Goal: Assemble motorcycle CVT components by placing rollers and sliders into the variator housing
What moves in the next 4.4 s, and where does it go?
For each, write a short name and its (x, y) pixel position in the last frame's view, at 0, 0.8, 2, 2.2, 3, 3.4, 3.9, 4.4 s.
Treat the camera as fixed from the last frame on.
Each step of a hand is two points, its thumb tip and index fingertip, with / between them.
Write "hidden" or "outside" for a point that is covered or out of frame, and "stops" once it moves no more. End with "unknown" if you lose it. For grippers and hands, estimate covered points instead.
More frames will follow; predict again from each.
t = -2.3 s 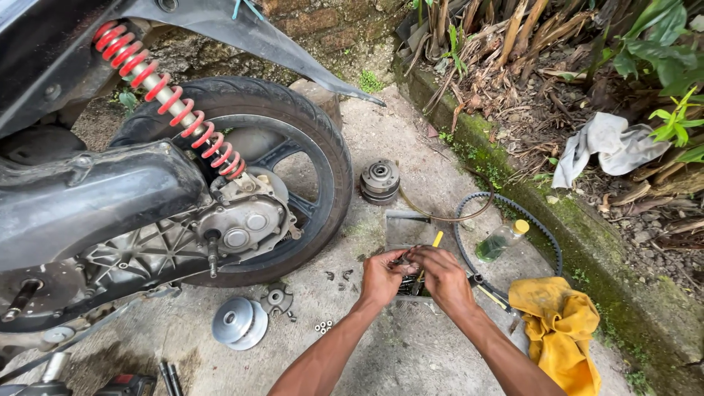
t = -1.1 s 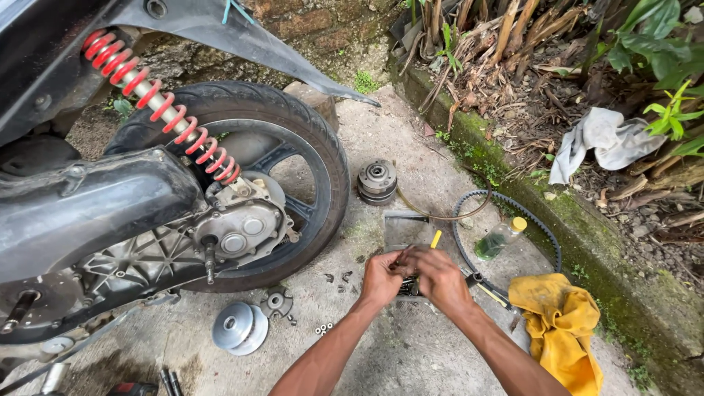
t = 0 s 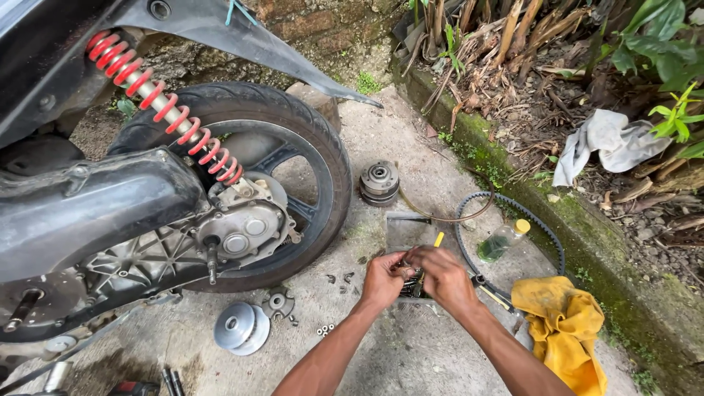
left hand: (410, 272)/(413, 257) (412, 271)/(414, 257) (411, 267)/(411, 252) (412, 267)/(409, 250) (388, 253)/(392, 260) (382, 247)/(388, 250) (387, 258)/(383, 260) (384, 262)/(385, 261)
right hand: (430, 263)/(411, 264) (429, 263)/(409, 263) (426, 262)/(410, 263) (432, 255)/(418, 256) (414, 268)/(405, 264) (416, 268)/(408, 262) (428, 282)/(427, 278) (436, 283)/(435, 279)

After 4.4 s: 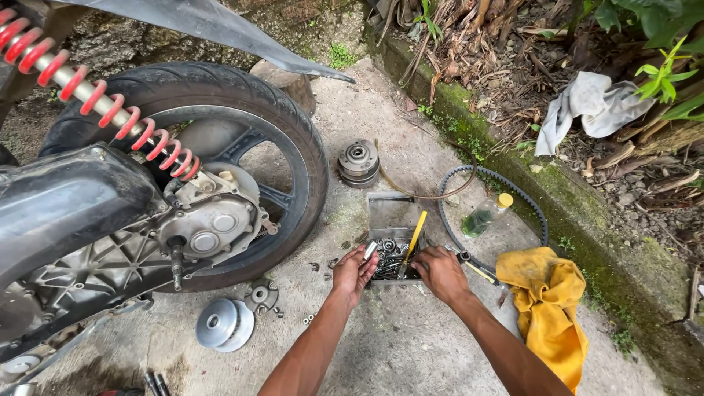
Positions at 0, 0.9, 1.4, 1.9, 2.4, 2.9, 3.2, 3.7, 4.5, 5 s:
small metal sleeve bushing: (370, 251) (434, 264) (474, 281) hidden hidden hidden hidden (462, 259) (458, 260) (450, 253)
yellow cloth: (546, 306) (546, 306) (577, 320) (539, 302) (529, 302) (530, 299) (522, 303) (516, 303) (509, 299) (515, 303)
left hand: (362, 249)/(363, 247) (437, 259)/(432, 251) (473, 282)/(470, 268) (471, 277)/(472, 272) (475, 285)/(474, 283) (451, 256)/(472, 283) (477, 273)/(476, 275) (459, 256)/(465, 254) (465, 267)/(466, 249) (443, 255)/(445, 249)
right hand: (415, 266)/(414, 262) (569, 324)/(595, 332) (567, 323)/(565, 330) (475, 298)/(492, 295) (493, 264)/(487, 277) (502, 259)/(498, 276) (486, 270)/(493, 279) (492, 266)/(479, 265) (477, 266)/(474, 270) (505, 270)/(514, 276)

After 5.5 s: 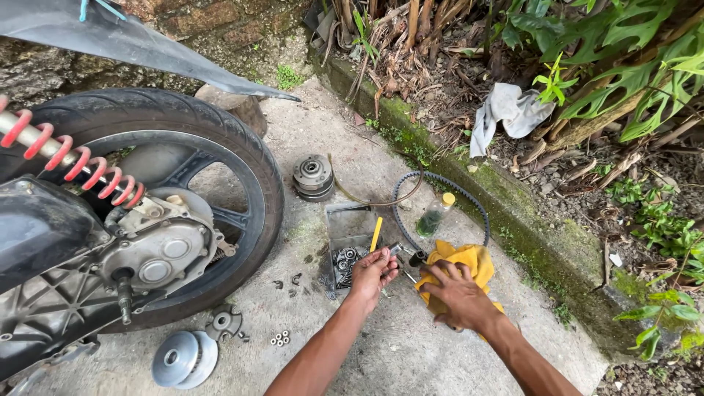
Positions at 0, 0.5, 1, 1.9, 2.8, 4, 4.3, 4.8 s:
small metal sleeve bushing: (393, 251) (386, 251) (392, 253) (400, 260) (387, 258) (387, 263) (389, 261) (393, 267)
yellow cloth: (460, 276) (459, 285) (462, 288) (442, 279) stops
left hand: (387, 252)/(391, 250) (377, 248)/(382, 251) (385, 251)/(390, 254) (388, 257)/(397, 253) (374, 256)/(382, 251) (381, 263)/(384, 254) (386, 264)/(386, 256) (391, 270)/(389, 261)
right hand: (435, 316)/(426, 296) (465, 295)/(470, 297) (500, 326)/(502, 317) (435, 257)/(423, 259) (415, 248)/(402, 253) (402, 273)/(400, 259) (402, 272)/(403, 260) (407, 271)/(409, 261)

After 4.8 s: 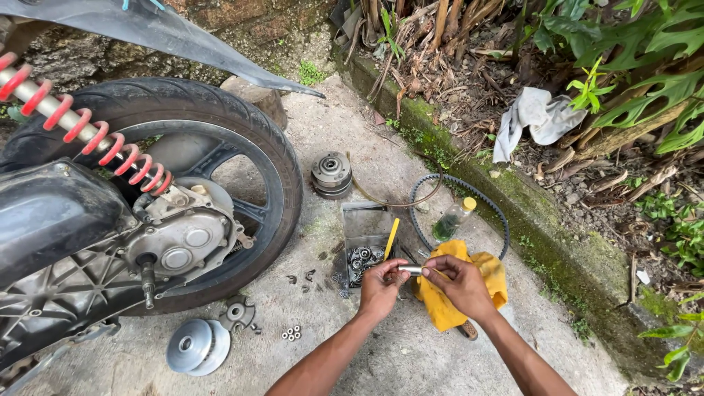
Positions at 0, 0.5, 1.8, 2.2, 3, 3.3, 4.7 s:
small metal sleeve bushing: (410, 270) (410, 266) (414, 270) (410, 264) (428, 273) (426, 282) (420, 285)
left hand: (407, 272)/(406, 263) (407, 275)/(407, 259) (412, 278)/(412, 261) (410, 275)/(407, 256) (387, 256)/(391, 252) (390, 249)/(392, 251) (378, 242)/(382, 245)
right hand: (424, 274)/(427, 264) (427, 276)/(431, 261) (437, 277)/(426, 271) (432, 275)/(424, 264) (432, 283)/(427, 273) (431, 281)/(431, 292) (422, 290)/(422, 289)

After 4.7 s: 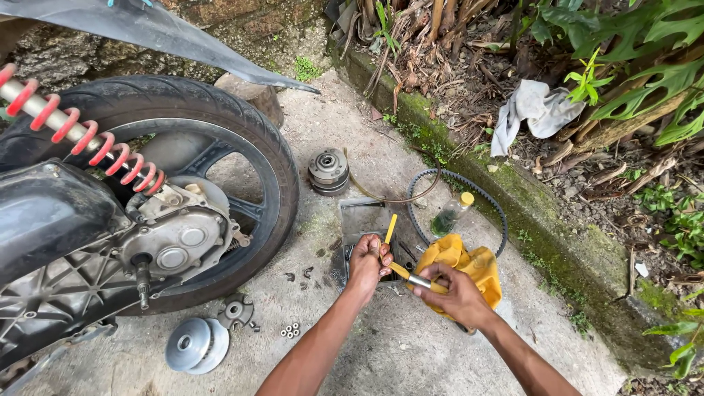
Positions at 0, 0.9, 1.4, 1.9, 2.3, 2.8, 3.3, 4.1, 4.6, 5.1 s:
small metal sleeve bushing: (419, 282) (418, 282) (430, 285) (427, 281) (420, 274) (401, 274) (376, 275) (292, 287) (237, 306) (186, 331)
yellow cloth: (460, 274) (460, 274) (461, 275) (461, 276) (461, 275) (456, 280) (463, 290) (442, 282) stops
left hand: (377, 240)/(381, 242) (378, 238)/(382, 241) (377, 239)/(382, 242) (387, 244)/(388, 248) (414, 292)/(412, 257) (402, 284)/(399, 274) (381, 283)/(375, 271) (270, 366)/(271, 338) (204, 361)/(150, 333) (200, 351)/(157, 322)
right hand: (422, 287)/(422, 286) (410, 293)/(411, 282) (418, 293)/(420, 287) (419, 291)/(415, 271) (428, 284)/(422, 269) (457, 268)/(462, 258) (436, 266)/(439, 253) (292, 297)/(291, 286) (238, 316)/(240, 303) (196, 339)/(189, 325)

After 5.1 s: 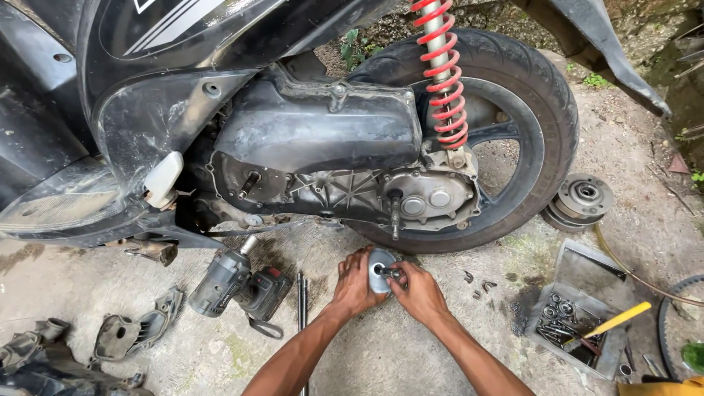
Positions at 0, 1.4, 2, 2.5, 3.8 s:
small metal sleeve bushing: (389, 272) (453, 290) (465, 297) (463, 295) (469, 300)
silver variator housing: (380, 270) (450, 287) (455, 288) (457, 287) (467, 291)
left hand: (383, 291)/(369, 247) (445, 304)/(460, 258) (437, 310)/(455, 263) (441, 312)/(459, 263) (450, 318)/(470, 277)
right hand: (393, 284)/(393, 269) (457, 301)/(462, 289) (466, 304)/(469, 311) (469, 311)/(475, 297) (467, 308)/(475, 316)

